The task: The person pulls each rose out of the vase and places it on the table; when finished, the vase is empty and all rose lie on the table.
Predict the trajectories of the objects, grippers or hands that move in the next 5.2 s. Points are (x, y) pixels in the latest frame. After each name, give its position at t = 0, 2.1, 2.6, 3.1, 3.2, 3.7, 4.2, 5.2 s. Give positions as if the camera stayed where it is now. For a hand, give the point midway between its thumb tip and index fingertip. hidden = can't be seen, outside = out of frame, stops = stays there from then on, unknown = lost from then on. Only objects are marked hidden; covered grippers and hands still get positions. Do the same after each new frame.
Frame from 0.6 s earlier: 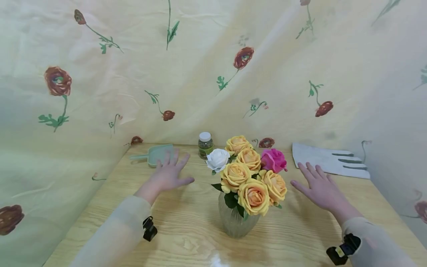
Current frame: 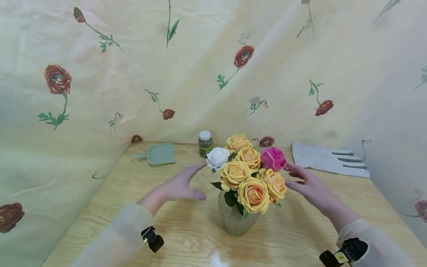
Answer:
pink rose: (273, 159) (273, 159) (274, 158) (284, 149) (289, 146) (316, 129) (336, 125) (359, 140)
left hand: (214, 178) (240, 194) stops
right hand: (291, 171) (269, 170) (270, 168) (278, 163) (280, 160) (301, 146) (316, 141) (339, 150)

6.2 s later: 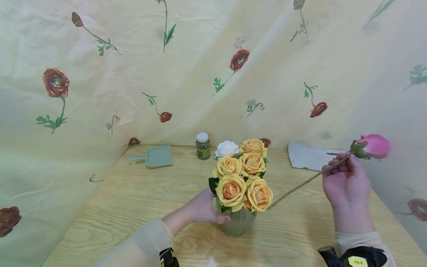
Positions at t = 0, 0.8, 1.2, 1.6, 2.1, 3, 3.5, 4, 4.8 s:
pink rose: (371, 147) (323, 151) (297, 156) (286, 160) (270, 169) (261, 219) stops
right hand: (355, 156) (320, 164) (300, 169) (291, 173) (278, 181) (272, 189) unknown

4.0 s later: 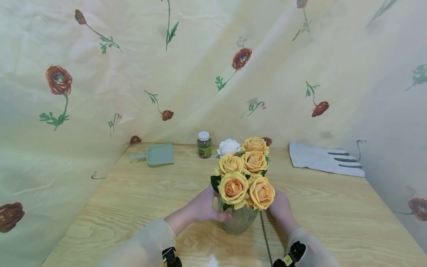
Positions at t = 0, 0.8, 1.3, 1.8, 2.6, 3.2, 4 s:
right hand: (274, 191) (269, 176) (266, 176) (261, 174) (261, 168) (260, 159) unknown

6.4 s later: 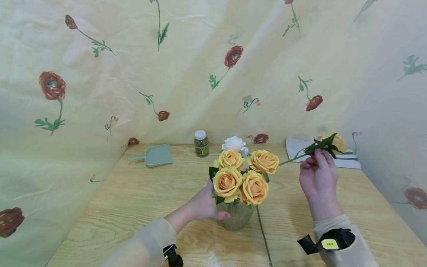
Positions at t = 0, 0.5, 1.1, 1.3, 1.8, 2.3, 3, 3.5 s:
yellow rose: (331, 144) (333, 153) (334, 156) (327, 157) (298, 158) (280, 170) (271, 179) (269, 179)
right hand: (325, 150) (330, 153) (328, 159) (323, 161) (301, 168) (285, 173) (276, 182) (275, 184)

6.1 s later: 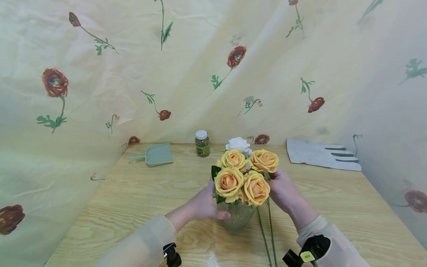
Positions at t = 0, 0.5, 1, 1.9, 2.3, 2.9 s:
yellow rose: (264, 161) hidden hidden (297, 145) (309, 144) (331, 145)

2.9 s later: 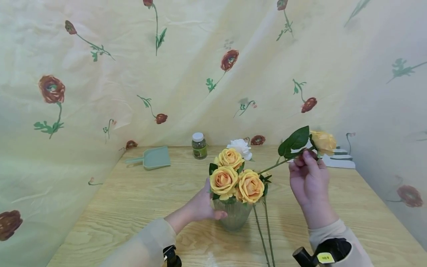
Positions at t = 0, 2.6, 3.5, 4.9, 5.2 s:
yellow rose: (322, 143) (330, 165) (286, 170) (276, 181) (276, 181)
right hand: (314, 154) (328, 169) (293, 179) (288, 180) (278, 176)

